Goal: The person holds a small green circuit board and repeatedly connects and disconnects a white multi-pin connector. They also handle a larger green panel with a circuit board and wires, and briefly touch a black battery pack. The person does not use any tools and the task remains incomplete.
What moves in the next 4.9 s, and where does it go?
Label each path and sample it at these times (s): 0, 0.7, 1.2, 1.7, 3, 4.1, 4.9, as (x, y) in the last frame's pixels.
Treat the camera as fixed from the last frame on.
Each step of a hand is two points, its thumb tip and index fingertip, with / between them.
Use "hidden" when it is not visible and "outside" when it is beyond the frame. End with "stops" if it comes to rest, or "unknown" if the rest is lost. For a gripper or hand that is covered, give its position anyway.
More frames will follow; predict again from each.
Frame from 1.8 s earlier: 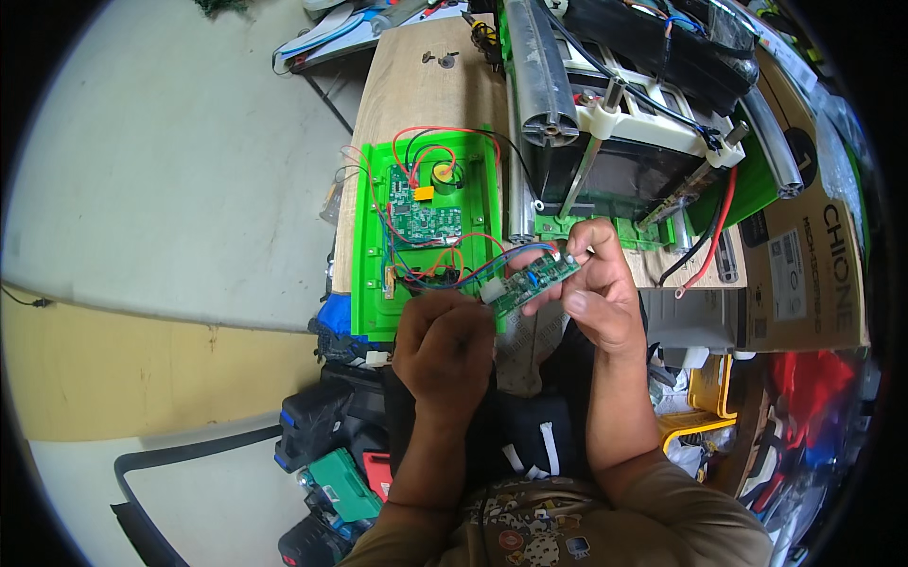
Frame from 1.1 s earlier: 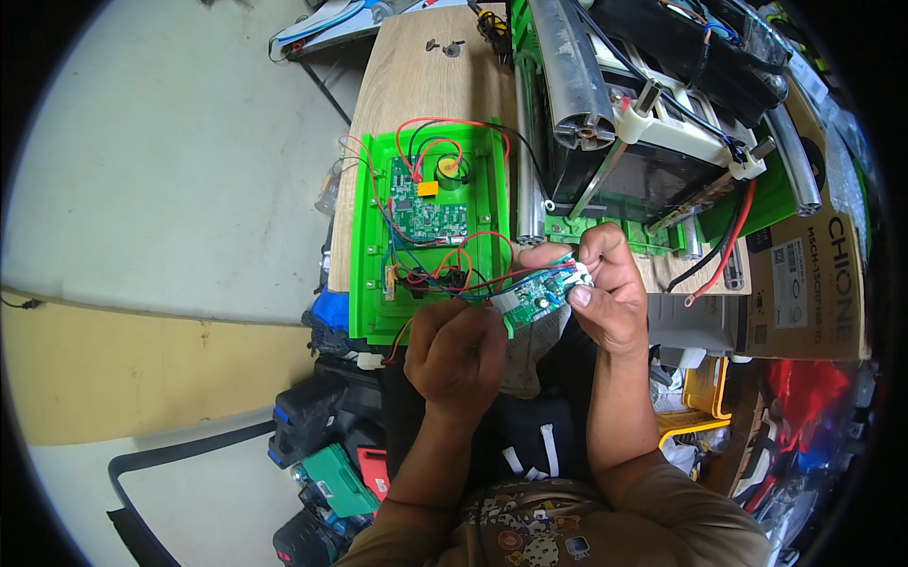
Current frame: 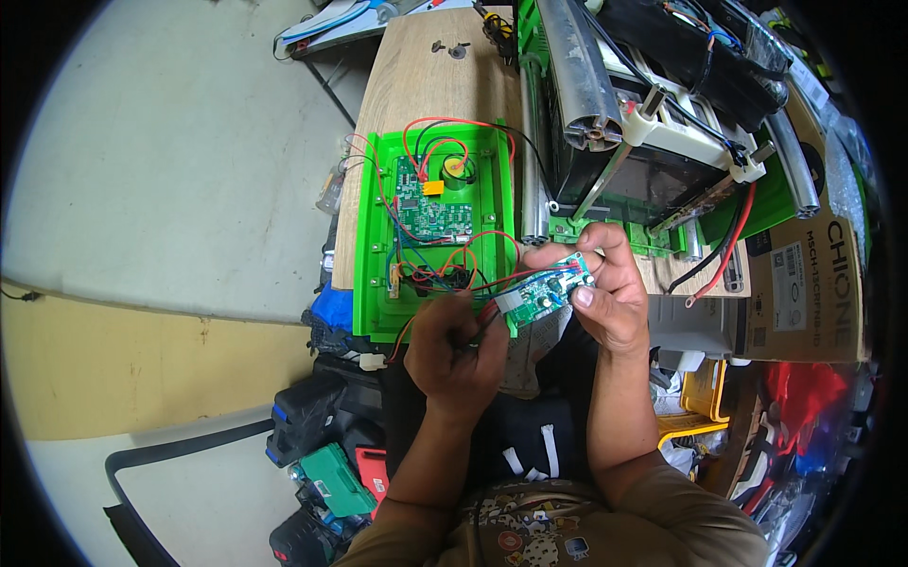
left hand: (492, 312)/(464, 300) (488, 309)/(475, 311) (489, 310)/(483, 315) unknown
right hand: (579, 292)/(582, 239) (577, 297)/(577, 232) (579, 305)/(575, 229) (579, 306)/(573, 232) (578, 306)/(570, 238) (581, 308)/(560, 245) (582, 324)/(575, 250)

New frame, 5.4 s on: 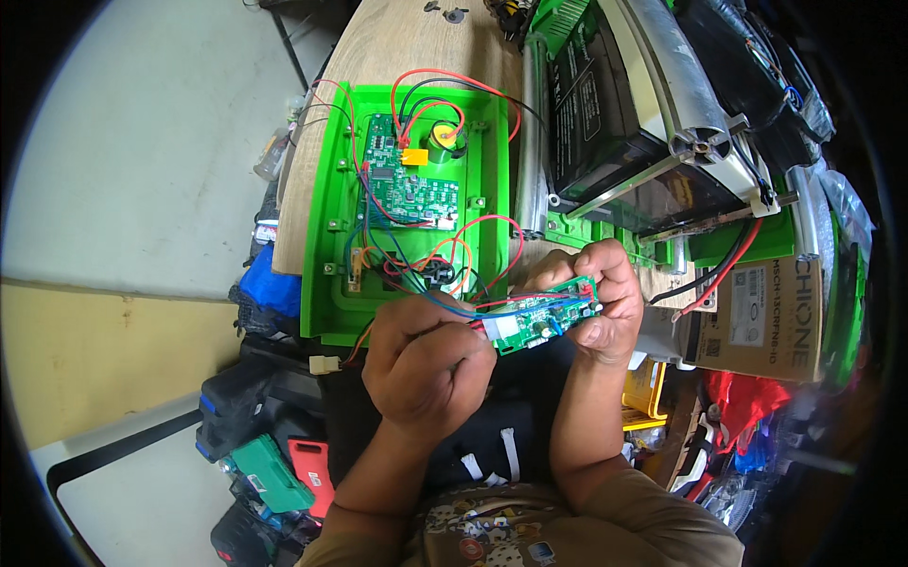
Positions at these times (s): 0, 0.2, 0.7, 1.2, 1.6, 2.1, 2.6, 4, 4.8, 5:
small green circuit board: (543, 316) (544, 316) (543, 318) (543, 319) (548, 312) (571, 294) (578, 283) (580, 278) stops
white connector with red and black wires: (324, 364) (324, 363) (325, 363) (326, 362) (329, 366) hidden hidden hidden (370, 457) (395, 472)
left hand: (476, 329)/(476, 337) (481, 334)/(478, 343) (481, 335)/(477, 342) (481, 335)/(476, 342) (485, 331)/(470, 339) (465, 387)/(454, 375) (399, 360)/(383, 360) (412, 395)/(416, 376) (375, 411)/(373, 372) (403, 426)/(402, 383)
right hand: (584, 342)/(579, 264) (583, 345)/(579, 265) (583, 351)/(580, 265) (582, 352)/(579, 264) (594, 330)/(577, 251) (628, 286)/(580, 228) (631, 258)/(576, 217) (626, 237)/(564, 217) stops

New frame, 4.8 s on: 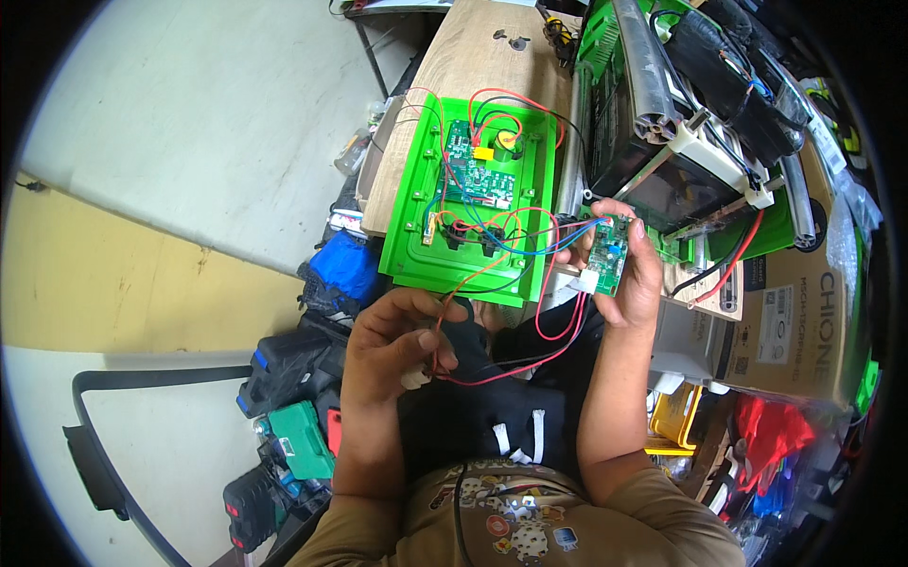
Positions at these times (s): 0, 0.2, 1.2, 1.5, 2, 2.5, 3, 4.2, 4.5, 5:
white connector with red and black wires: (414, 378) (433, 390) (460, 378) hidden hidden hidden hidden hidden hidden (413, 389)
left hand: (428, 336)/(431, 308) (448, 348)/(454, 315) (469, 324)/(476, 302) (495, 338)/(511, 327) (529, 331)/(525, 300) (521, 326)/(520, 304) (528, 330)/(532, 316) (519, 308)/(518, 291) (488, 323)/(472, 284) (406, 357)/(444, 293)
right hand: (644, 223)/(597, 204) (638, 222)/(595, 202) (639, 228)/(598, 201) (636, 227)/(597, 200) (632, 237)/(594, 205) (634, 239)/(590, 209) (636, 240)/(592, 213) (647, 241)/(595, 211) (653, 232)/(606, 205) (656, 220)/(607, 201)

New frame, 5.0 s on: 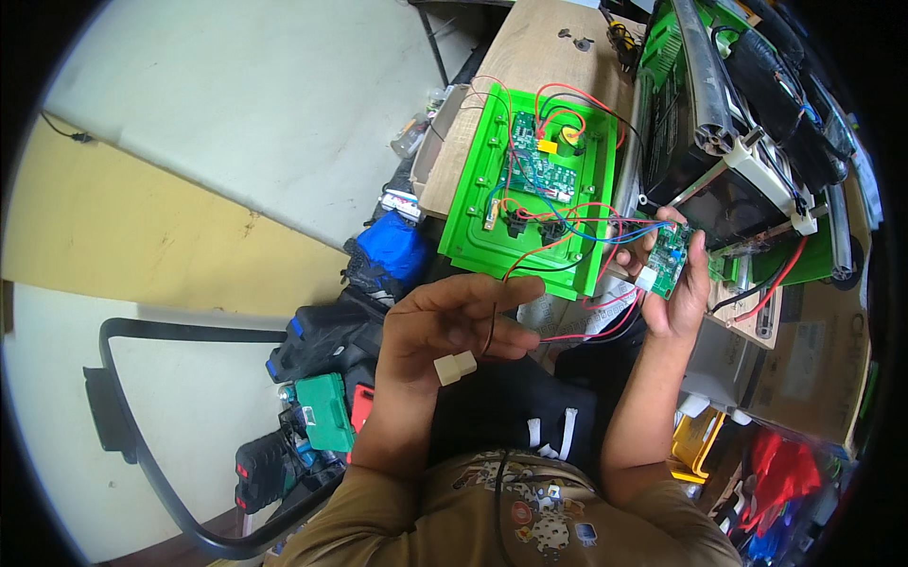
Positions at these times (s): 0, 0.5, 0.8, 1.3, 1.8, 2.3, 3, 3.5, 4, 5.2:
white connector with red and black wires: (455, 367) (477, 358) (458, 348) (425, 283) (424, 242) (435, 242) (452, 334) (474, 333) (424, 314) (429, 315)
left hand: (452, 335)/(498, 277) (484, 327)/(494, 283) (468, 304)/(483, 257) (472, 284)/(483, 267) (468, 276)/(499, 281) (470, 284)/(495, 289) (422, 322)/(456, 296) (479, 344)/(480, 316) (436, 333)/(429, 292) (445, 334)/(428, 301)

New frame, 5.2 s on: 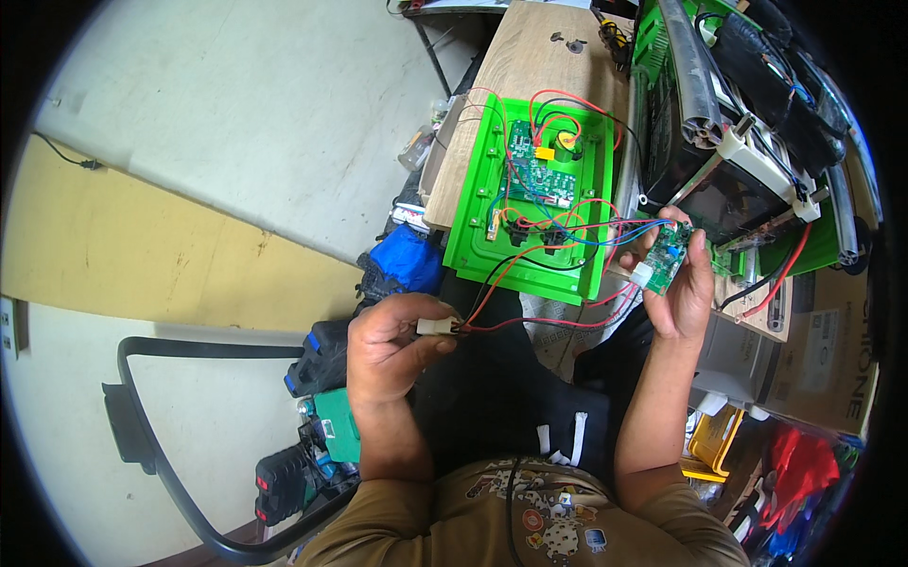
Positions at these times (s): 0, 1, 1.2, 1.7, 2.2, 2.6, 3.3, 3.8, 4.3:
small green circuit board: (665, 258) (662, 271) (657, 265) (650, 267) (652, 269) stops
white connector with red and black wires: (436, 326) (482, 347) (507, 332) hidden hidden hidden hidden hidden hidden
left hand: (453, 344)/(435, 313) (482, 360)/(490, 336) (530, 346)/(528, 316) (613, 319)/(607, 280) stops
right hand: (707, 233)/(664, 210) (699, 242)/(654, 214) (695, 237)/(652, 209) (693, 255)/(650, 212) (688, 273)/(652, 215) (687, 276)/(651, 215) stops

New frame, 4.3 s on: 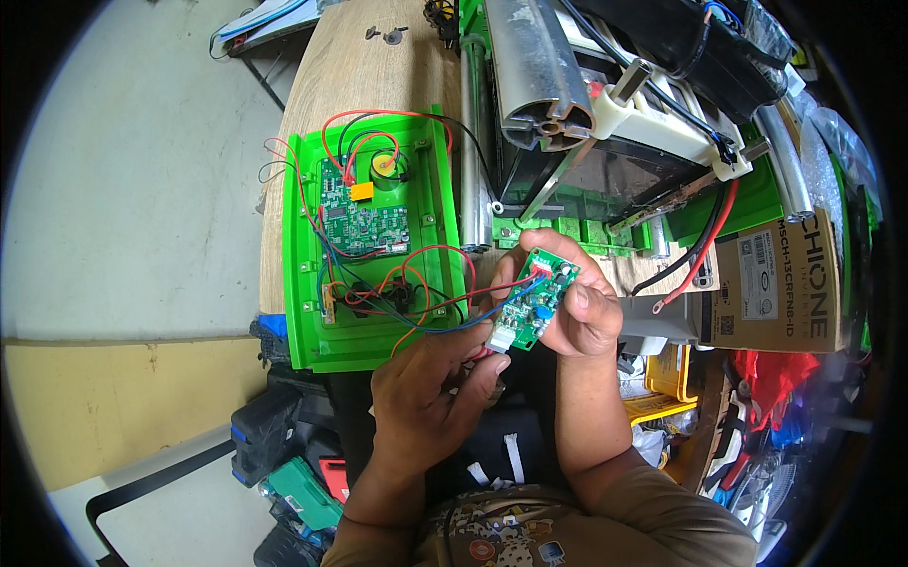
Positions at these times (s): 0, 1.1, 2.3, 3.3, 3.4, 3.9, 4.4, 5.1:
right hand: (584, 299)/(515, 226) (579, 289)/(505, 229) (573, 282)/(504, 227) unknown

